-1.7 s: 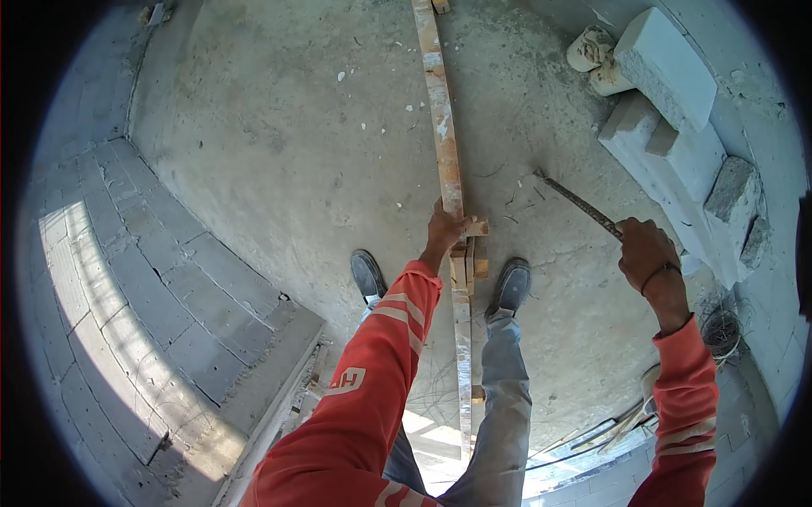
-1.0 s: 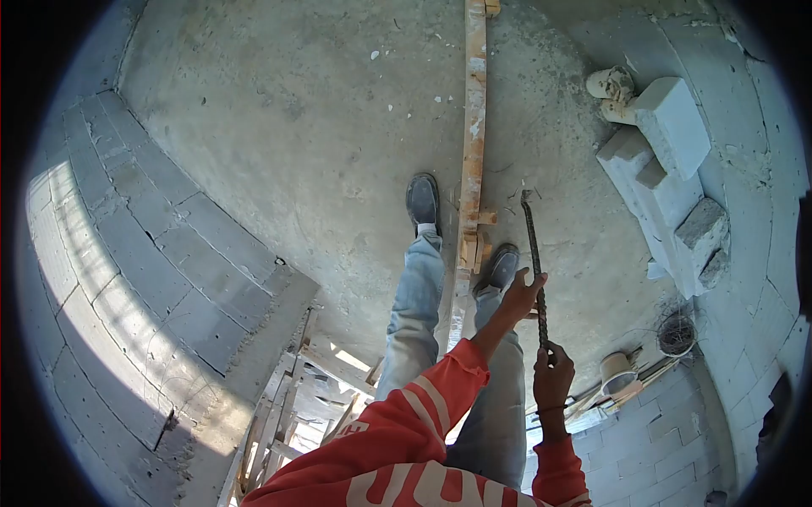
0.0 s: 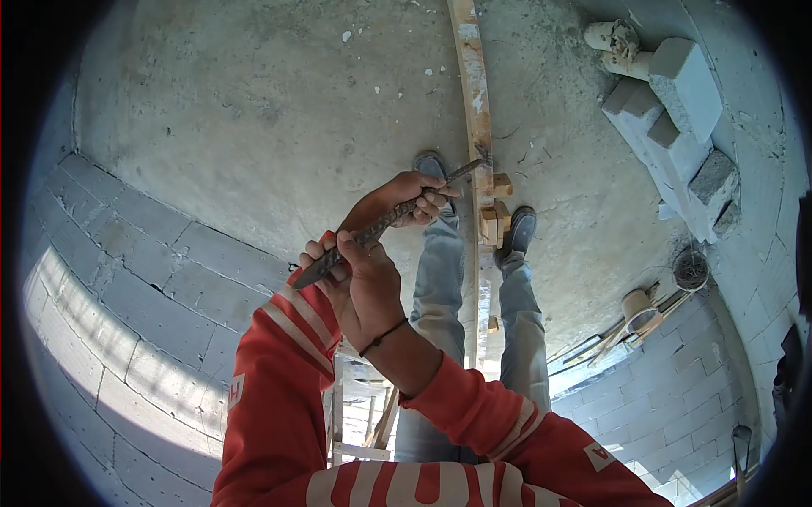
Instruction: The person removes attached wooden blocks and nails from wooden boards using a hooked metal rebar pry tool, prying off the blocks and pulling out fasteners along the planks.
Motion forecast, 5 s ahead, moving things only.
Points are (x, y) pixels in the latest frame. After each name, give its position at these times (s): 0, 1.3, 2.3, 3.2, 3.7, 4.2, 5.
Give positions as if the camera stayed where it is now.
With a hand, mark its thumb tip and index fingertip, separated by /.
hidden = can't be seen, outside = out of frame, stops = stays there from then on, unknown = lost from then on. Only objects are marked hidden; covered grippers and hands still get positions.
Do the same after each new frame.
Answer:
long wooden plank with nailed blocks: (483, 196) (483, 196) (483, 196) (507, 208) (477, 194) (498, 155) (498, 155)
hooked rebar pry bar: (400, 213) (459, 213) (576, 98) (543, 262) (522, 271) (573, 297) (494, 123)
left hand: (442, 177)/(455, 192) (481, 168)/(490, 174) (548, 122)/(551, 126) (517, 205)/(517, 208) (524, 263)/(522, 259) (530, 163)/(538, 173) (492, 88)/(493, 94)
right hand: (343, 230)/(346, 232) (435, 229)/(435, 242) (637, 78)/(654, 80) (574, 322)/(579, 321) (553, 347)/(555, 349) (584, 395)/(586, 394) (501, 169)/(510, 178)

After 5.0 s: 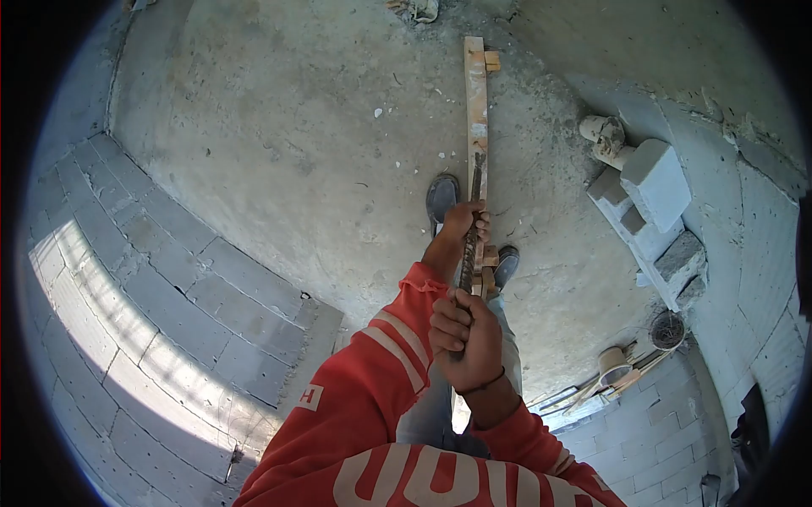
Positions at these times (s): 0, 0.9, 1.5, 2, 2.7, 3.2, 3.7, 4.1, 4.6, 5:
long wooden plank with nailed blocks: (482, 251) (482, 251) (512, 254) (564, 240) (483, 235) (477, 227) stops
hooked rebar pry bar: (471, 241) (459, 177) (485, 211) (519, 214) (498, 263) (516, 305) (492, 262) (514, 141) (514, 10) outside
left hand: (482, 197)/(481, 203) (479, 153)/(474, 155) (481, 173)/(473, 174) (514, 177)/(508, 178) (499, 242)/(498, 242) (465, 182)/(476, 183) (421, 175)/(407, 175) (508, 123)/(513, 125) (501, 25)/(500, 24) outside
right hand: (459, 288)/(461, 296) (447, 172)/(458, 185) (507, 231)/(508, 240) (536, 238)/(543, 247) (507, 331)/(507, 332) (531, 389)/(536, 391) (508, 348)/(504, 336) (545, 206)/(529, 169) outside outside

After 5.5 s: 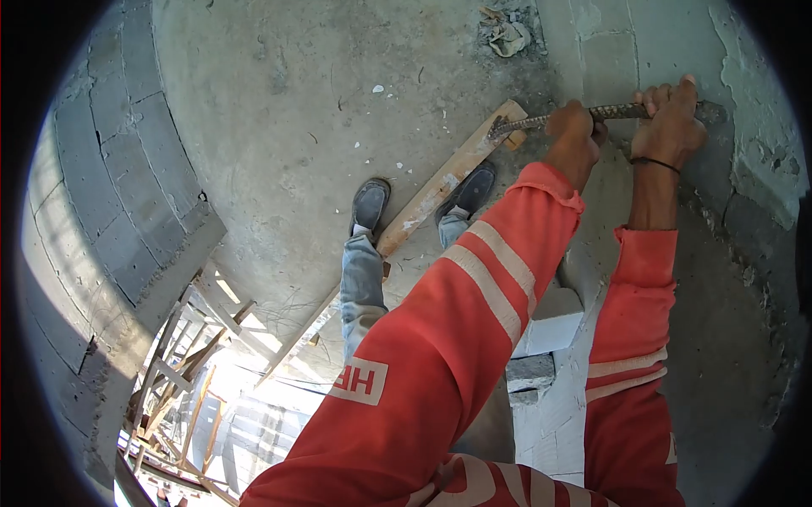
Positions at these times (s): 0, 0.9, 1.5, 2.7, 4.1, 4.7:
hooked rebar pry bar: (594, 114) (590, 130) (501, 247) (410, 291) (478, 358) (473, 282)
left hand: (573, 100)/(578, 102) (578, 108)/(580, 106) (524, 222)/(524, 222) (411, 160)/(405, 156) (359, 296)/(350, 276) (395, 250)/(373, 233)
right hand: (682, 74)/(674, 99) (688, 110)/(676, 148) (490, 332)/(482, 327) (400, 394)/(409, 383) (463, 391)/(476, 375) (455, 290)/(462, 289)

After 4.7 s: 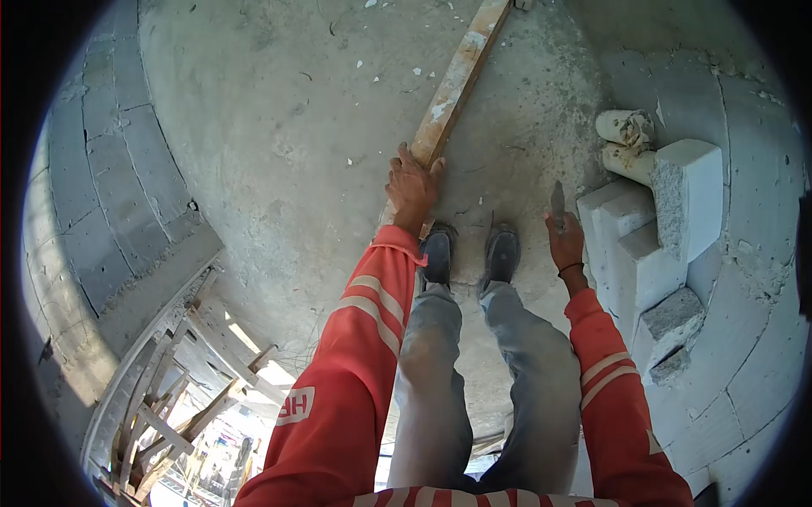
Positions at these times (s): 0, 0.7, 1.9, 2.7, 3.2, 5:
long wooden plank with nailed blocks: (412, 177) (384, 176) (409, 111) (392, 181) (358, 286) (362, 285)
hooked rebar pry bar: (560, 215) (541, 142) (518, 131) stops
small grey concrete chunk: (670, 366) (670, 366) (671, 369) (515, 134) (537, 45) hidden
left hand: (440, 161)/(401, 145) (392, 126)/(383, 129) (426, 121)/(395, 85) (438, 137)/(398, 101) (447, 147)/(412, 109) (307, 360)/(307, 376)
right hand: (545, 214)/(554, 214) (535, 141)/(543, 148) (673, 373)/(686, 387) (511, 161)/(537, 131) (518, 42)/(533, 28) (521, 25)/(533, 24)

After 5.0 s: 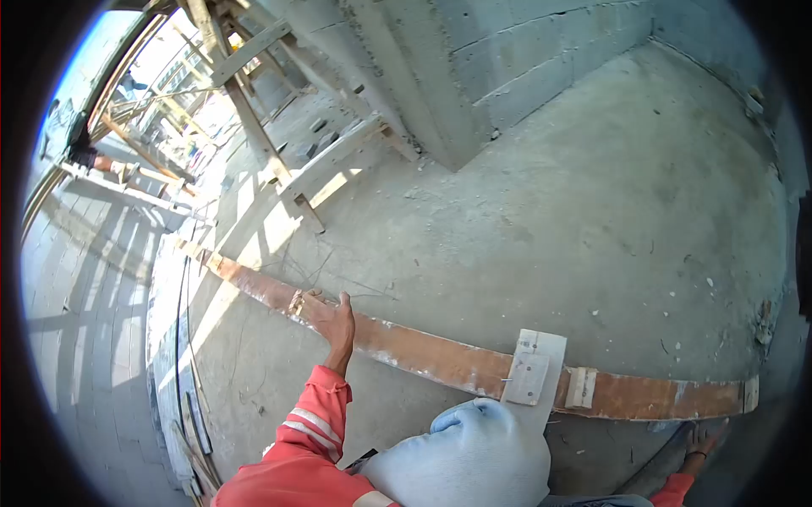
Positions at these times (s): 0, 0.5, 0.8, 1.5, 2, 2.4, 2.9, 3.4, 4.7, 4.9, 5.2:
long wooden plank with nailed blocks: (488, 374) (427, 350) (436, 369) (514, 370) (541, 353) (584, 361) (605, 346) (605, 367) (615, 367) stops
hooked rebar pry bar: (650, 463) (650, 463) (650, 463) (650, 463) (650, 463) (650, 463) (650, 463) (647, 470) (741, 435) hidden (740, 432)
small grey concrete chunk: hidden hidden hidden (665, 413) (665, 413) (665, 413) (671, 404) (677, 351) stops
left hand: (349, 295)/(323, 293) (327, 311)/(342, 308) (325, 326)/(338, 318) (282, 295)/(306, 299) (446, 241)/(440, 206) (600, 385)/(606, 349) (605, 373)/(623, 333) (603, 395)/(621, 355) (649, 393)/(668, 350) stops
right hand: (727, 414)/(723, 420) (704, 320)/(711, 327) (711, 324)/(715, 332) (714, 381)/(700, 383) (651, 439)/(644, 452) (628, 462)/(643, 467) (657, 408)/(677, 421) (629, 474)/(636, 480) (727, 453)/(737, 447) unknown

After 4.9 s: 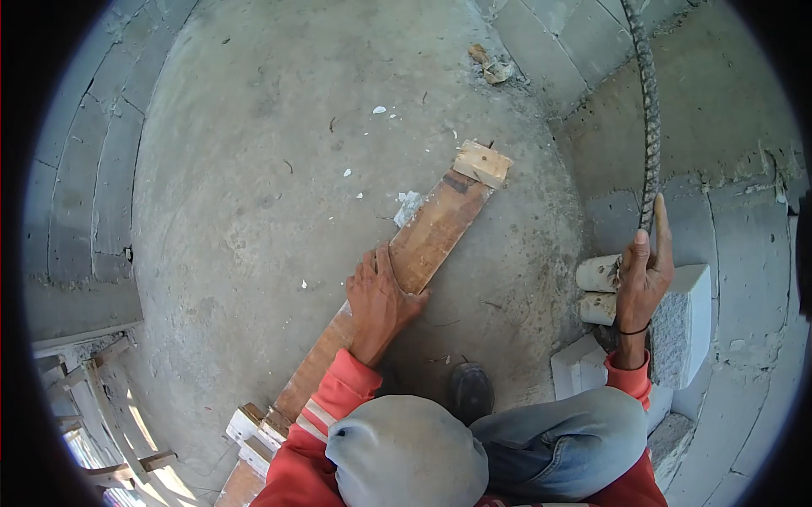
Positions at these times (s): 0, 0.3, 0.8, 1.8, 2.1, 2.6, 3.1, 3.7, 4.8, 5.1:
long wooden plank with nailed blocks: (368, 302) (370, 303) (365, 303) (371, 299) (370, 296) (378, 291) (383, 287) (379, 290) (365, 302) (362, 307)
hooked rebar pry bar: (652, 165) (581, 203) (549, 221) (557, 227) (638, 185) (636, 188) (613, 195) (635, 213) (566, 273) (558, 289)
left hand: (422, 288)/(384, 241) (420, 290)/(383, 242) (420, 292)/(386, 246) (423, 286)/(387, 240) (424, 288)/(387, 242) (421, 288)/(390, 242) (422, 289)/(391, 244) (421, 288)/(390, 244) (412, 310)/(374, 256) (388, 332)/(396, 279)
right hand: (635, 227)/(644, 199) (589, 237)/(598, 210) (567, 247)/(573, 218) (573, 246)/(576, 222) (616, 223)/(624, 198) (617, 215)/(621, 190) (597, 222)/(597, 199) (613, 246)/(622, 216) (556, 289)/(554, 288) (547, 300)/(546, 304)

